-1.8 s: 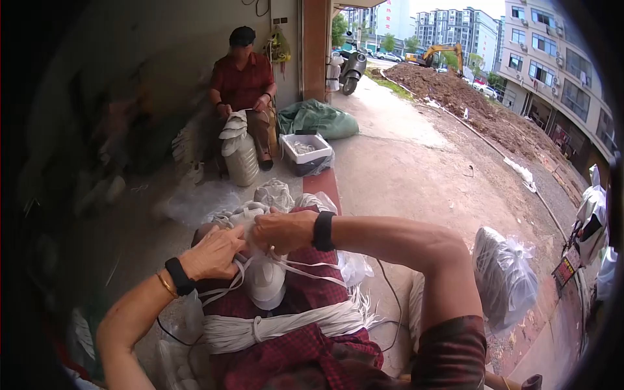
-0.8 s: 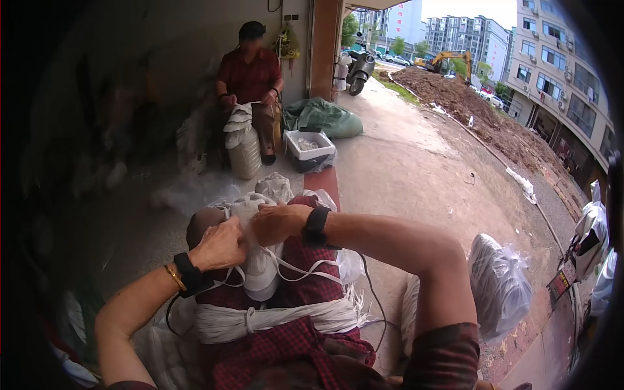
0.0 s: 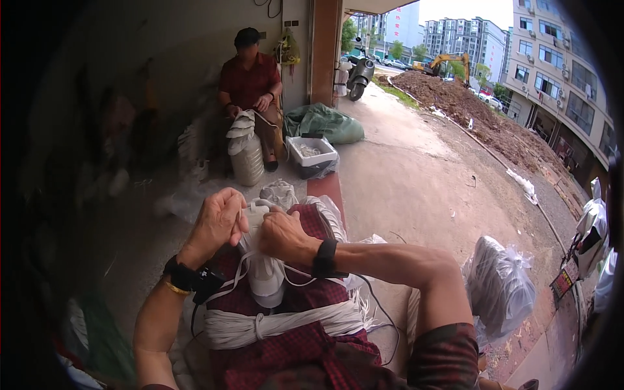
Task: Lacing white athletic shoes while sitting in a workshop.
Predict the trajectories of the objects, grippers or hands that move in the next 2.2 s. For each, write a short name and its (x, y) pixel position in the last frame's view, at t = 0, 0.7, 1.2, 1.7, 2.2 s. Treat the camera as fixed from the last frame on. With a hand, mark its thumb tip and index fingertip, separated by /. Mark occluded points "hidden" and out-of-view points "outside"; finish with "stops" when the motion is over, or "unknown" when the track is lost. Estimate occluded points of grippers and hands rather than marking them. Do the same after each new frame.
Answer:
white flat shoelace: (252, 256) (262, 257) (275, 262) (260, 253) (261, 256)
left hand: (239, 194)/(244, 209) (245, 228)/(250, 228) (255, 231)/(261, 232) (247, 199)/(257, 196) (255, 212)/(267, 209)
right hand: (265, 243)/(269, 237) (273, 249)/(271, 240) (270, 244)/(283, 243) (265, 178)/(263, 178) (261, 205)/(257, 202)

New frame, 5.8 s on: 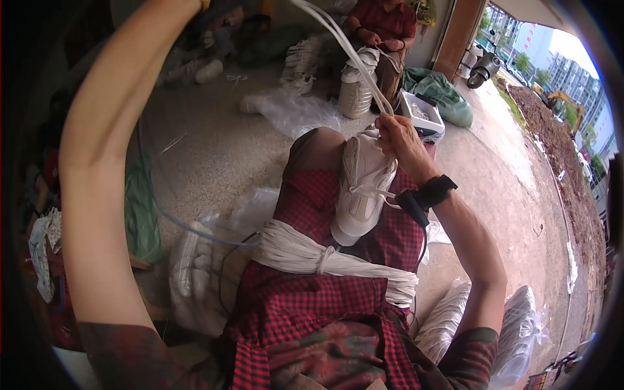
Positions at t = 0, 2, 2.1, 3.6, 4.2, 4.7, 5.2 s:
white flat shoelace: (373, 90) (397, 118) (399, 116) (375, 183) (373, 183) (398, 204) (396, 182)
left hand: outside (362, 184)/(362, 179) (368, 175)/(368, 172) (352, 160)/(352, 151) (308, 154)/(314, 151) (68, 81)/(73, 68) (62, 68)/(65, 59)
right hand: (391, 116)/(386, 131) (406, 50)/(400, 65) (420, 49)/(419, 71) (410, 189)/(407, 175) (433, 197)/(434, 193) (599, 252)/(600, 240) unknown

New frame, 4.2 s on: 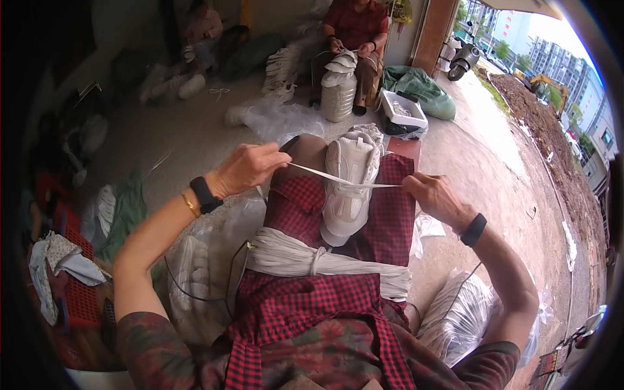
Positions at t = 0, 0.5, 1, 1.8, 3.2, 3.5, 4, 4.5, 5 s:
white flat shoelace: (349, 183) (356, 208) (347, 188) (348, 188) (348, 189) (348, 189) (350, 187) (354, 189) (348, 183)
left hand: (281, 163)/(287, 159) (45, 117)/(48, 103) unknown
right hand: (411, 189)/(412, 185) (591, 219)/(592, 208) (604, 224)/(607, 218) (370, 181)/(372, 180) (371, 188)/(356, 174) (369, 192)/(365, 188) (354, 152)/(355, 166) (372, 137)/(360, 146) (401, 151)/(390, 161)

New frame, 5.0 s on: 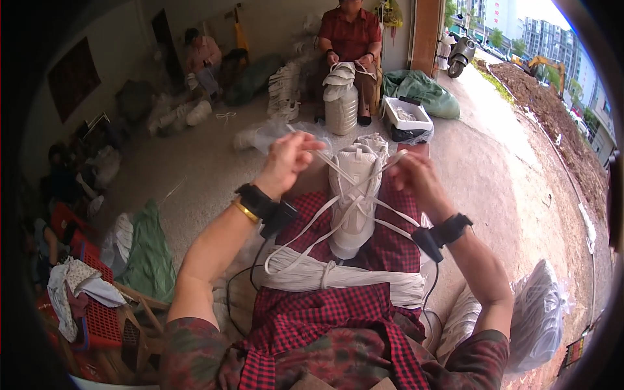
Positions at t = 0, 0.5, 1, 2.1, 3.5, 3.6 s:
left hand: (301, 132)/(310, 137) (226, 144)/(217, 133) (341, 202)/(337, 198) (329, 194)/(330, 183) (309, 185)/(316, 170) (317, 189)/(325, 174)
right hand: (404, 157)/(394, 168) (478, 168)/(480, 175) (391, 217)/(380, 208) (379, 178)/(383, 181) (386, 196)/(381, 186) (385, 195)/(381, 186)

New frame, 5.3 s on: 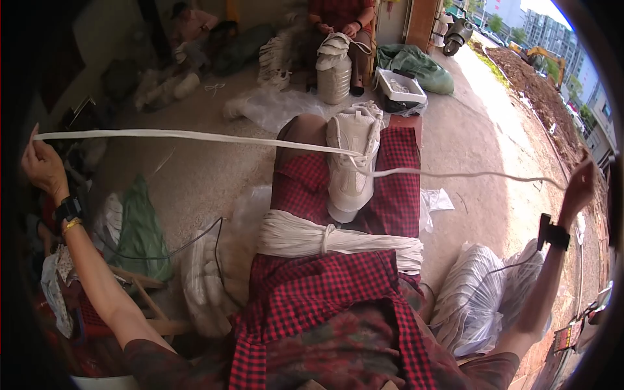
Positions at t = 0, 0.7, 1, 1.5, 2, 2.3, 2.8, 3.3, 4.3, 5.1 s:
left hand: (40, 138)/(40, 122) (333, 147)/(338, 144) (330, 150)/(332, 147) (334, 152)/(333, 145) (331, 148)/(337, 142) (329, 150)/(330, 151) (375, 92)/(373, 103) (361, 88)/(370, 99) (317, 155)/(316, 144) (315, 147)/(323, 133)
right hand: (575, 158)/(577, 147) (381, 158)/(382, 153) (374, 157)/(376, 155) (375, 155)/(375, 151) (374, 155)/(367, 150) (374, 154)/(373, 152) (379, 61)/(368, 74) (354, 134)/(352, 145) (391, 159)/(383, 142) (379, 150)/(381, 144)

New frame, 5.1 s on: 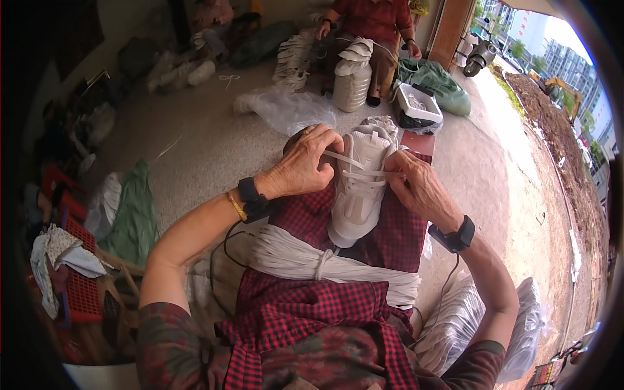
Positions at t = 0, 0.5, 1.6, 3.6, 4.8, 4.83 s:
white flat shoelace: (363, 172) (360, 170) (362, 165) (389, 215) (363, 178) (361, 178)
left hand: (324, 162)/(335, 147) (341, 156)/(339, 152) (314, 141)/(309, 146) (50, 116)/(52, 102) (338, 161)/(338, 157) (339, 161)/(339, 157)
right hand: (392, 175)/(395, 169) (383, 187)/(380, 178) (404, 154)/(408, 153) unknown

